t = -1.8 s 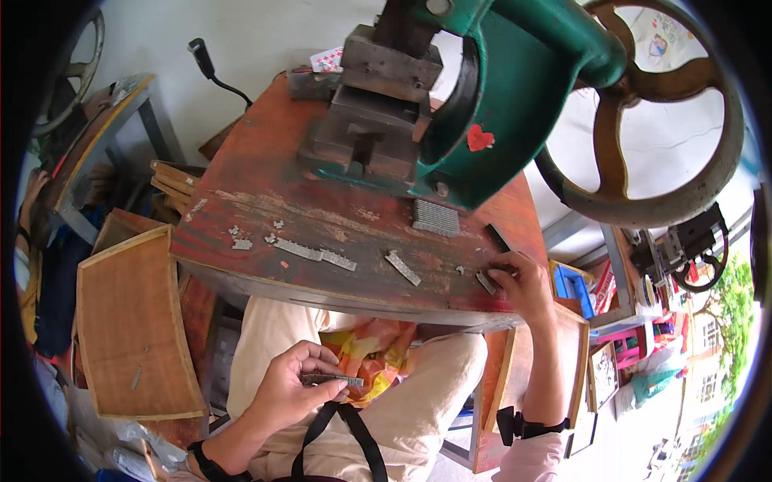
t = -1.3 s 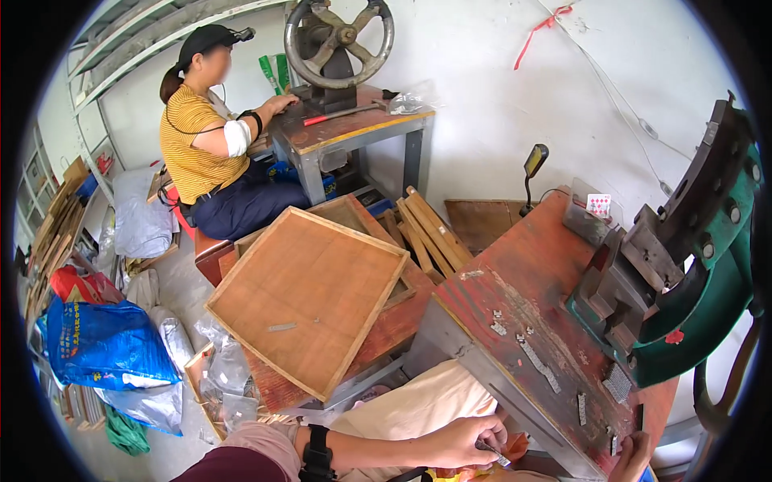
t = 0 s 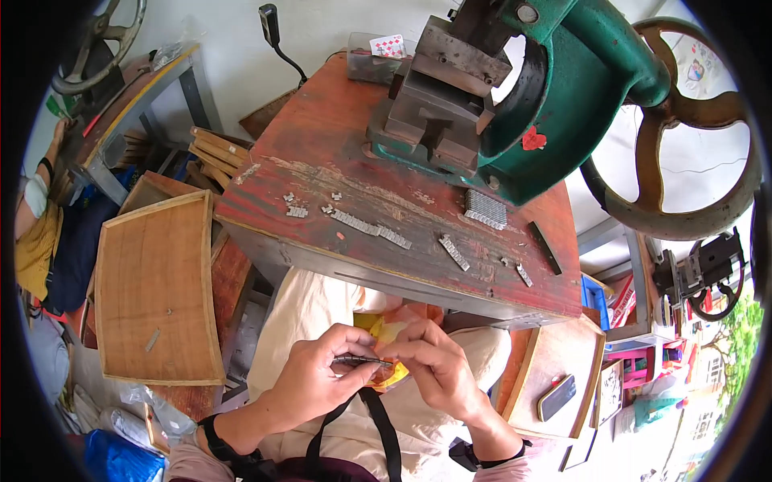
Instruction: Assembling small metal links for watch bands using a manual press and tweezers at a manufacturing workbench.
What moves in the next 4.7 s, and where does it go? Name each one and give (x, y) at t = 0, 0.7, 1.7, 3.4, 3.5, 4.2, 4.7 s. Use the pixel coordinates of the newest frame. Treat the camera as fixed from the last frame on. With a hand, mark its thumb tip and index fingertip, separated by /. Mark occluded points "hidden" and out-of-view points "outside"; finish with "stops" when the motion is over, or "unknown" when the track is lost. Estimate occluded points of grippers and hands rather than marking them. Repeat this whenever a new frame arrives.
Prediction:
dark rectangular steel bar: (545, 247) (545, 247) (545, 247) (487, 249) (494, 249) (456, 257) (507, 254)
partly assembled metal watch band: (363, 360) (362, 366) (405, 288) (421, 280) (421, 280) (412, 281) (420, 281)
left hand: (377, 368)/(369, 343) (377, 374)/(369, 348) (412, 293)/(401, 263) (422, 288)/(406, 267) stops
right hand: (400, 359)/(386, 345) (393, 369)/(385, 351) (491, 289)/(511, 255) (468, 260)/(503, 239) (481, 254)/(520, 235) (443, 263)/(457, 264) (494, 263)/(515, 245)

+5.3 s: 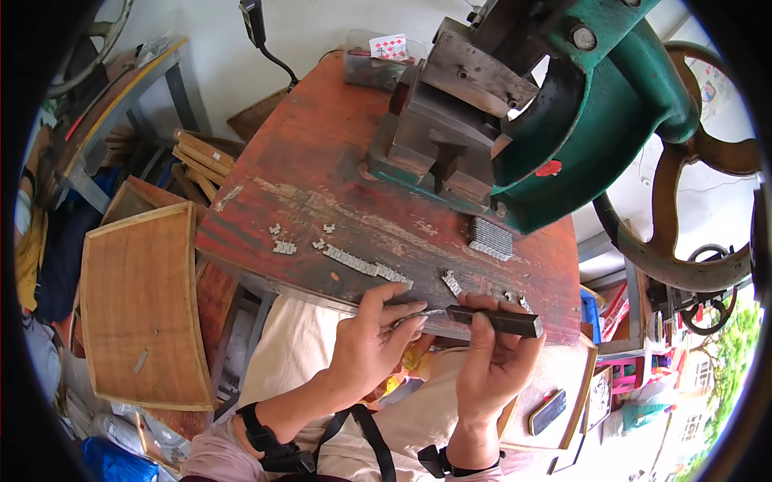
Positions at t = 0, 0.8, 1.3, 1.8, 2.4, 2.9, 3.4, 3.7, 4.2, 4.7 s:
dark rectangular steel bar: (495, 319) (569, 283) stops
partly assembled metal watch band: (416, 316) (399, 366) hidden hidden hidden hidden hidden hidden hidden hidden
silver watch band link strip: (140, 360) (140, 360) (140, 360) (140, 360) (140, 360) (148, 352) (178, 347) (288, 356) (349, 372) (359, 372)
left hand: (415, 322)/(402, 292) (395, 360)/(400, 358) (381, 370)/(379, 365) (347, 393)/(343, 388) (351, 390)/(363, 378) (153, 356)/(147, 347) (160, 338)/(166, 331) (249, 356)/(254, 346) (315, 384)/(321, 357) (335, 385)/(340, 364)
right hand: (477, 321)/(497, 305) (576, 269)/(571, 274) (571, 270)/(575, 268) (571, 268)/(570, 265) (575, 267)/(572, 260) (585, 270)/(585, 263) (526, 350)/(535, 334) (318, 384)/(330, 346) (361, 385)/(363, 362) (371, 383)/(372, 364)

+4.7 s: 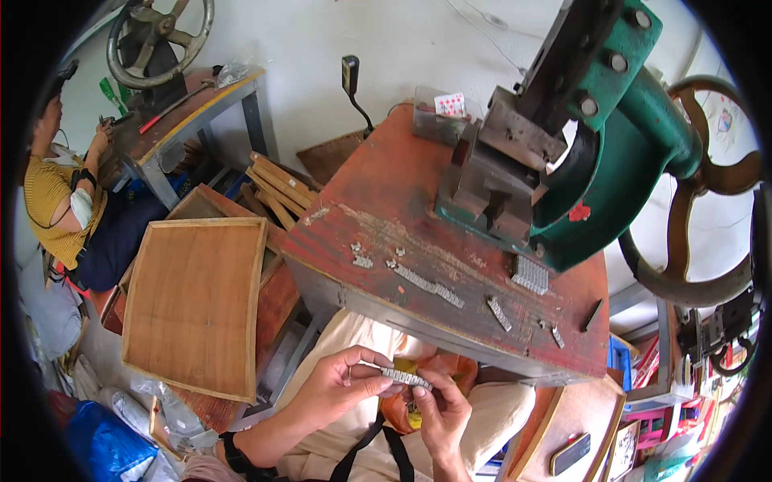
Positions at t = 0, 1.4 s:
silver watch band link strip: (405, 377) (383, 218)
left hand: (384, 381)/(391, 365) (425, 125)/(425, 120)
right hand: (414, 389)/(417, 372) (482, 317)/(487, 308)

